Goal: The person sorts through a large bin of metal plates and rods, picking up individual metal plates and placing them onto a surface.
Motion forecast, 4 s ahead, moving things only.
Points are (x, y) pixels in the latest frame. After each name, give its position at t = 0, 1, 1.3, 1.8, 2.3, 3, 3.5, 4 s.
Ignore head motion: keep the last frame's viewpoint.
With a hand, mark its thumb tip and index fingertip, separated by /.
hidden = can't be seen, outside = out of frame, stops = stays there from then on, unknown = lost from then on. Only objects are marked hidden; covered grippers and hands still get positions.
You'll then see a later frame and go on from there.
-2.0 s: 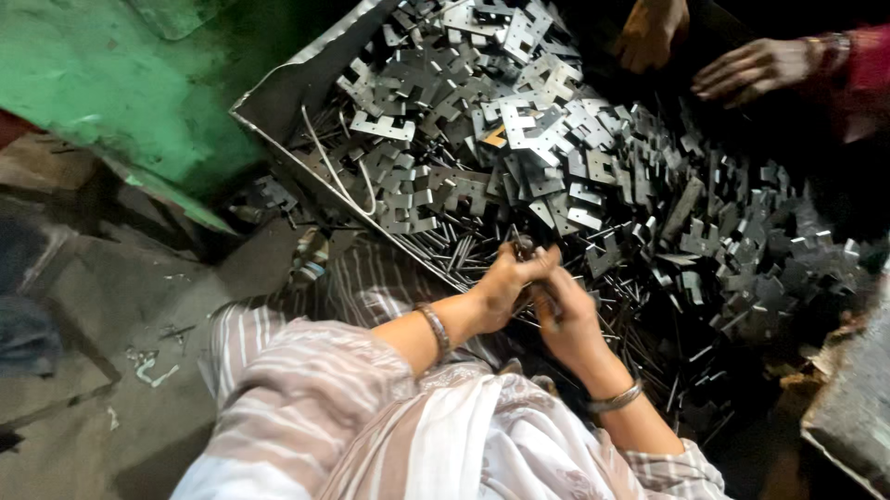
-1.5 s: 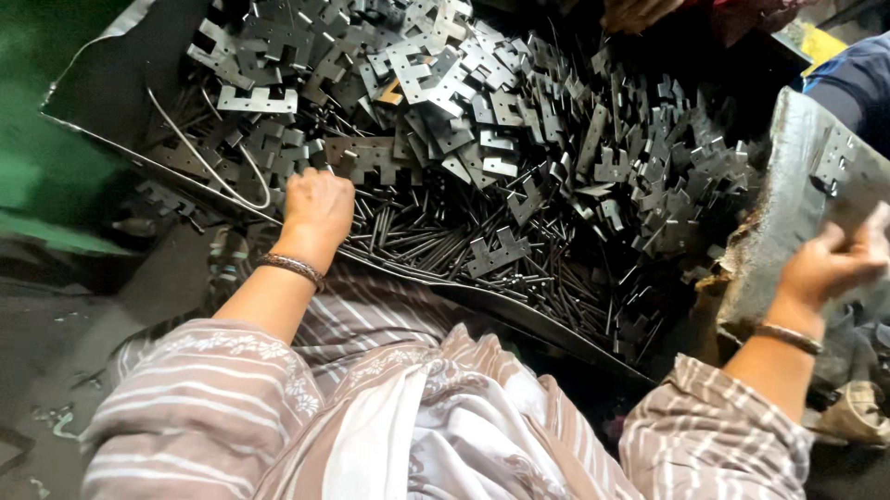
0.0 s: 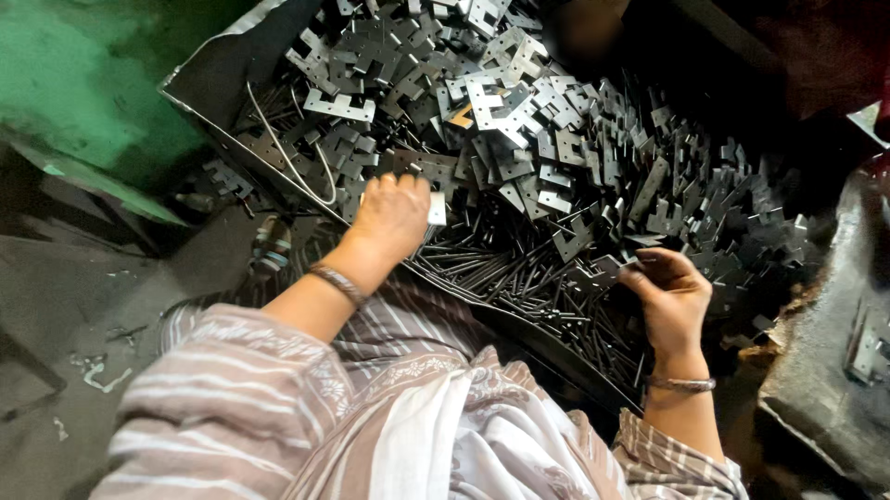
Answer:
notched steel hinge plate: (423, 208) (813, 219) (876, 277) (864, 310) hidden hidden hidden hidden
notched steel hinge plate: (606, 272) (804, 244) (878, 285) (864, 318) hidden hidden hidden hidden
notched steel hinge plate: hidden hidden hidden (472, 177) (425, 143) (456, 204) (717, 240) outside
notched steel hinge plate: hidden hidden hidden hidden (626, 222) (589, 230) (710, 253) outside
notched steel hinge plate: hidden hidden hidden hidden (454, 226) hidden hidden (500, 237)
left hand: (410, 208)/(411, 195) (439, 184)/(403, 158) (418, 176)/(402, 164) (468, 197)/(447, 185) (456, 156)/(436, 150) (474, 194)/(486, 187) (486, 249)/(475, 217) (493, 251)/(478, 234)
right hand: (630, 273)/(640, 256) (805, 253)/(810, 233) (846, 300)/(881, 279) (617, 199)/(627, 194) (658, 223)/(659, 218) (585, 234)/(605, 195) (711, 269)/(721, 239) (846, 294)/(873, 286)

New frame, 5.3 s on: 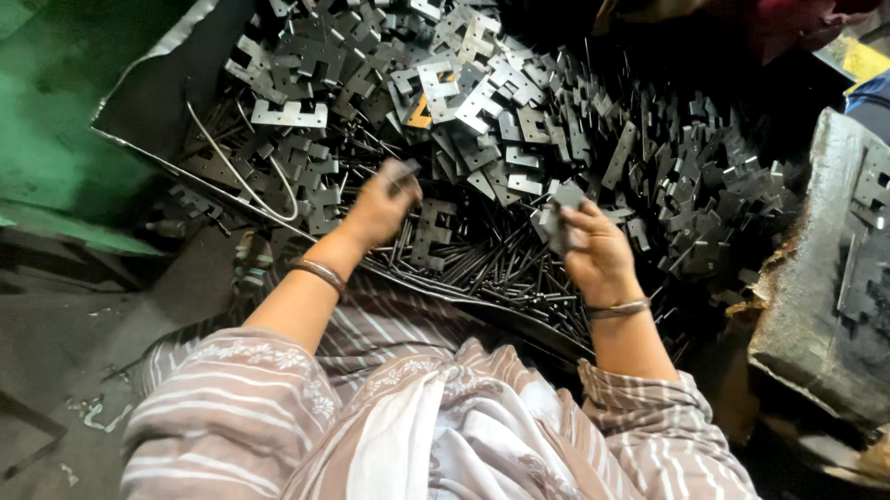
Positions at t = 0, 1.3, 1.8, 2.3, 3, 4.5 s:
notched steel hinge plate: (400, 176) (848, 279) (859, 294) (859, 294) hidden hidden
notched steel hinge plate: (563, 215) (866, 288) (863, 302) (863, 302) hidden hidden
notched steel hinge plate: (434, 233) (466, 233) (430, 134) (424, 207) (430, 226) outside
notched steel hinge plate: hidden hidden (620, 234) (609, 229) (442, 251) outside
left hand: (416, 187)/(416, 180) (454, 254)/(457, 227) (389, 165)/(393, 122) (415, 194)/(414, 191) (461, 209)/(484, 228) (427, 211)/(430, 205)
right hand: (571, 203)/(569, 190) (770, 242)/(783, 220) (630, 249)/(616, 235) (638, 258)/(652, 243) (456, 262)/(451, 211) (606, 211)/(597, 200)

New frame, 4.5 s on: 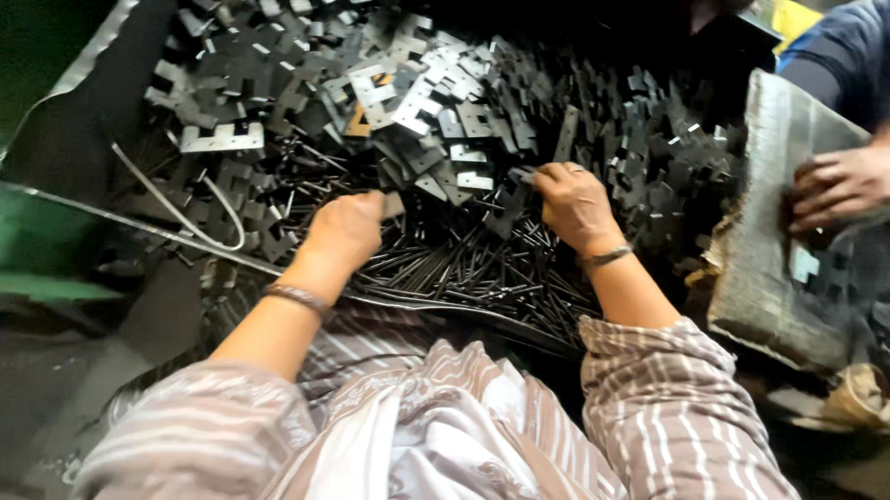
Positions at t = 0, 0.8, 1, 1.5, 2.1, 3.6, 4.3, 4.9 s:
notched steel hinge plate: (388, 206) (297, 191) (375, 212) (610, 203) (779, 240) hidden hidden hidden
notched steel hinge plate: (526, 181) (563, 199) (476, 195) (605, 214) (782, 248) hidden hidden hidden
notched steel hinge plate: hidden hidden hidden hidden (467, 245) (256, 179) (396, 249) (780, 204)
notched steel hinge plate: hidden hidden hidden hidden (579, 219) (512, 228) (414, 265) (784, 213)
notched steel hinge plate: hidden hidden hidden hidden hidden (350, 257) (350, 257) (348, 238)
left hand: (374, 213)/(377, 207) (304, 168)/(313, 162) (366, 184)/(392, 177) (481, 218)/(484, 171) (455, 266)/(448, 246) (315, 183)/(309, 185) (389, 211)/(441, 232) (397, 246)/(407, 234)
right hand: (547, 191)/(537, 181) (569, 190)/(569, 168) (479, 208)/(482, 168) (621, 230)/(618, 201) (662, 217)/(678, 189) (534, 225)/(529, 216) (434, 290)/(413, 246) (771, 239)/(797, 203)

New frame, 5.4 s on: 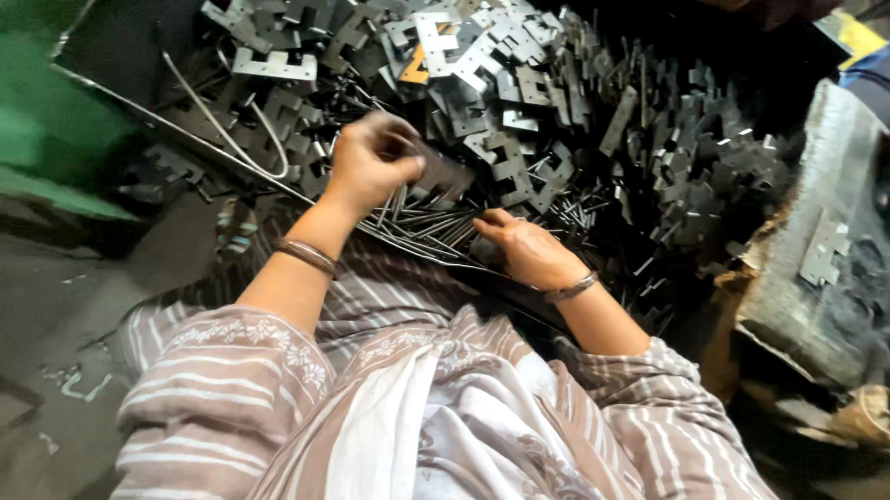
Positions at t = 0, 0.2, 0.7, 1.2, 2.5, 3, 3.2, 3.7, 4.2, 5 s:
notched steel hinge plate: (438, 174) (383, 133) (409, 194) hidden (553, 199) outside hidden hidden hidden hidden
notched steel hinge plate: (487, 244) (481, 249) (521, 213) (475, 207) (553, 211) outside hidden hidden hidden hidden
notched steel hinge plate: hidden hidden hidden hidden hidden (476, 191) (446, 181) (383, 149) (353, 110) (400, 161)
notched steel hinge plate: hidden hidden hidden hidden hidden hidden hidden (616, 102) (623, 173) (551, 211)
left hand: (422, 161)/(417, 131) (395, 175)/(404, 115) (407, 192)/(407, 190) (401, 193)/(401, 193) (487, 190)/(501, 158) (443, 193)/(456, 181) (415, 191)/(420, 170) (399, 141)/(392, 130) (374, 117)/(349, 106) (379, 161)/(384, 158)
right hand: (510, 256)/(474, 222) (508, 259)/(479, 236) (563, 233)/(541, 221) (487, 233)/(506, 208) (570, 219)/(559, 192) (870, 269)/outside (830, 281)/(871, 258) (583, 132)/(614, 122) (640, 197)/(640, 183) (568, 233)/(565, 215)

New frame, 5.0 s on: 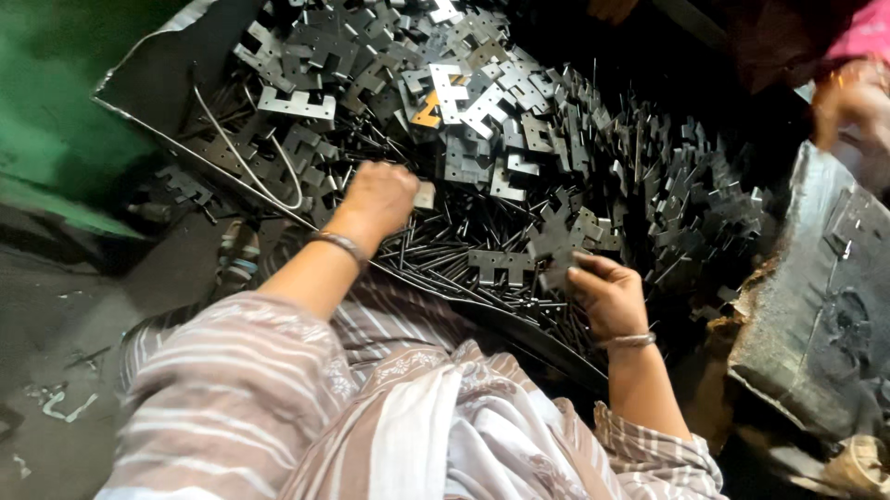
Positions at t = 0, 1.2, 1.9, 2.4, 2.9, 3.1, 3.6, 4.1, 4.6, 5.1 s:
notched steel hinge plate: (419, 196) (858, 257) hidden hidden hidden hidden hidden hidden hidden hidden
notched steel hinge plate: (559, 250) (857, 265) hidden hidden hidden hidden hidden hidden hidden hidden
notched steel hinge plate: hidden (412, 242) (370, 181) (464, 232) (444, 209) (480, 220) (872, 259) (831, 310) hidden hidden
notched steel hinge plate: hidden hidden (587, 222) (584, 258) (557, 213) (491, 248) (868, 270) (835, 317) hidden hidden
notched steel hinge plate: hidden hidden hidden hidden hidden hidden (475, 161) (476, 203) (466, 212) (449, 155)
notched steel hinge plate: hidden hidden hidden hidden hidden (602, 231) (602, 231) (602, 231) (579, 234) (642, 252)
left hand: (399, 195)/(404, 193) (416, 256)/(407, 234) (355, 122)/(367, 132) (455, 222)/(448, 224) (449, 180)/(469, 179) (485, 196)/(482, 217) (458, 197)/(470, 174) (477, 210)/(466, 202) (468, 227)/(482, 214) (453, 143)/(463, 99)
right hand: (574, 271)/(572, 254) (832, 277)/(859, 259) (575, 264)/(583, 195) (600, 266)/(608, 254) (557, 237)/(562, 215) (495, 279)/(500, 244) (833, 280)/(863, 267) (628, 247)/(637, 210) (598, 243)/(582, 223) (666, 236)/(655, 233)

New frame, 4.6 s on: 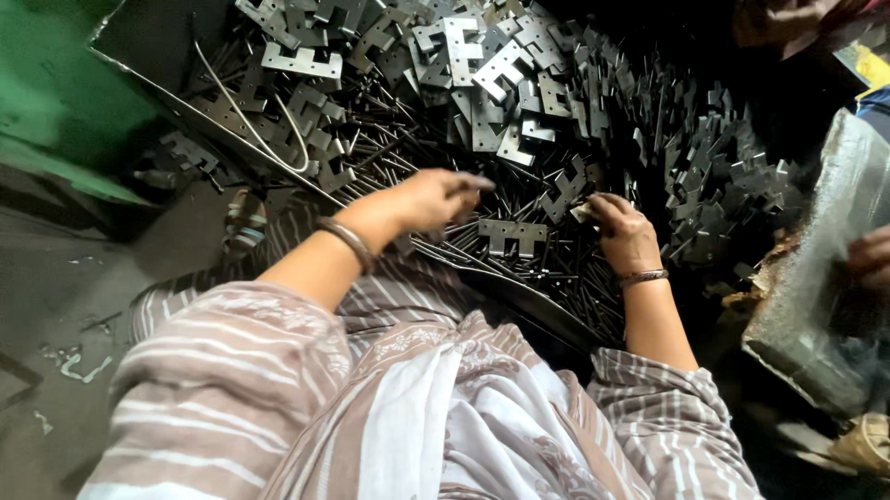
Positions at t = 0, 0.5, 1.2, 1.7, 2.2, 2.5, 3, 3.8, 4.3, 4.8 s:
notched steel hinge plate: (470, 185) (448, 120) (468, 155) (519, 193) outside (867, 280) (864, 300) hidden hidden hidden
notched steel hinge plate: (590, 210) (656, 230) (650, 237) (530, 225) outside (869, 288) (868, 307) hidden hidden hidden
notched steel hinge plate: hidden hidden hidden hidden (510, 158) (486, 198) (423, 124) (408, 123) (505, 190) outside
brass-tinted hinge plate: (603, 228) (603, 228) (603, 228) (603, 228) (603, 228) (603, 228) (599, 229) (627, 211) (526, 223) outside
left hand: (473, 201)/(488, 187) (456, 108)/(468, 59) (475, 174)/(489, 168) (538, 195)/(528, 196) (495, 185)/(522, 173) (490, 218)/(474, 206) (415, 149)/(422, 96) (430, 128)/(430, 131) (524, 179)/(509, 190) (480, 192)/(485, 149)
right hand: (609, 220)/(594, 198) (682, 214)/(671, 210) (664, 219)/(656, 219) (532, 248)/(536, 202) (866, 285)/outside (814, 276)/(851, 250) (579, 251)/(591, 205) (645, 235)/(650, 204) (525, 240)/(530, 203) (889, 270)/outside

